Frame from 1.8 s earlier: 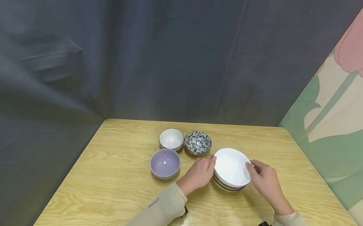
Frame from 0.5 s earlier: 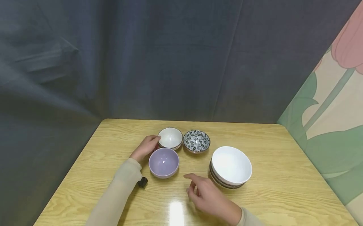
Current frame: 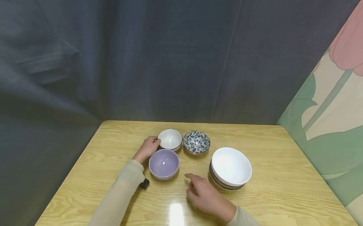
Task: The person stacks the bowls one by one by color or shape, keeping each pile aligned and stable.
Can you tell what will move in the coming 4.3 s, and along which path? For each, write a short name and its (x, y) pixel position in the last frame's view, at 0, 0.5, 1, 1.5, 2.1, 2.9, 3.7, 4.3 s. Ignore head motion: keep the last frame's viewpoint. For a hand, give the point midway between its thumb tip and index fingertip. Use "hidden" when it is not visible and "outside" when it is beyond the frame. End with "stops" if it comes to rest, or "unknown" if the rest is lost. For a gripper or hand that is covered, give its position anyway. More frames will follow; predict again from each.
small white bowl with dark rim: (170, 139) (168, 139) (166, 135) (168, 136) (167, 144) (166, 151) (165, 156) (165, 159)
left hand: (165, 141) (163, 141) (161, 138) (162, 138) (160, 145) (159, 153) (158, 156) (158, 158)
right hand: (190, 182) (191, 182) (193, 179) (194, 176) (191, 172) (189, 169) (186, 162) (184, 162)

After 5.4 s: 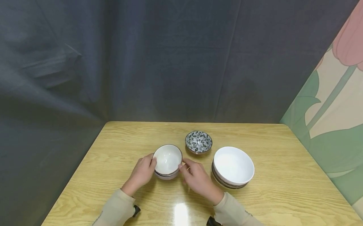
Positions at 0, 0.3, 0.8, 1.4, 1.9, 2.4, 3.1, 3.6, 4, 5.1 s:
small white bowl with dark rim: (168, 159) (169, 160) (172, 161) (174, 161) stops
purple bowl: (167, 177) (169, 178) (172, 179) (175, 180) stops
left hand: (161, 156) (162, 157) (164, 162) (167, 162) (168, 161) (168, 160) (168, 160) (168, 160) (168, 161) (167, 163)
right hand: (184, 163) (184, 164) (186, 164) (191, 163) (192, 163) (192, 163) (193, 161) stops

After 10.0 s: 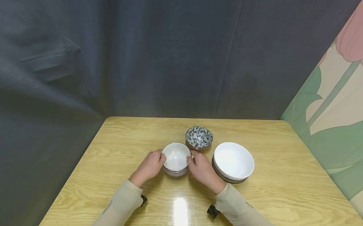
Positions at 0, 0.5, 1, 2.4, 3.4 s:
leaf-patterned bowl: (199, 137) (199, 137) (199, 137) (198, 138) (188, 138)
left hand: (167, 158) (167, 158) (167, 159) (168, 157) (169, 139)
right hand: (192, 154) (192, 154) (192, 155) (196, 146) (198, 145)

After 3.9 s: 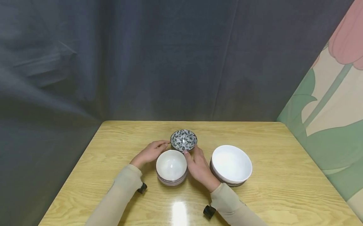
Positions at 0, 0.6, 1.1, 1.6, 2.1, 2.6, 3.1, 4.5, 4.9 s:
leaf-patterned bowl: (184, 141) (175, 139) (173, 140) (169, 140) (164, 139) (159, 139) (158, 136) (166, 147) (168, 150)
left hand: (173, 143) (170, 142) (166, 140) (163, 140) (157, 140) (151, 138) (151, 136) (158, 145) (160, 148)
right hand: (196, 147) (185, 151) (188, 154) (188, 159) (189, 156) (189, 154) (188, 154) (190, 148) (189, 150)

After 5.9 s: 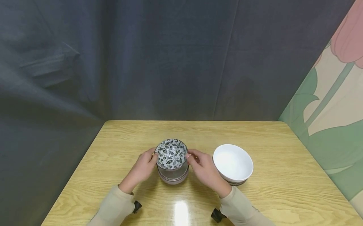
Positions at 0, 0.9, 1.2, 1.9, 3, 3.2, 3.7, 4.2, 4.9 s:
right hand: (190, 153) (191, 158) (191, 159) (192, 161) (192, 156) stops

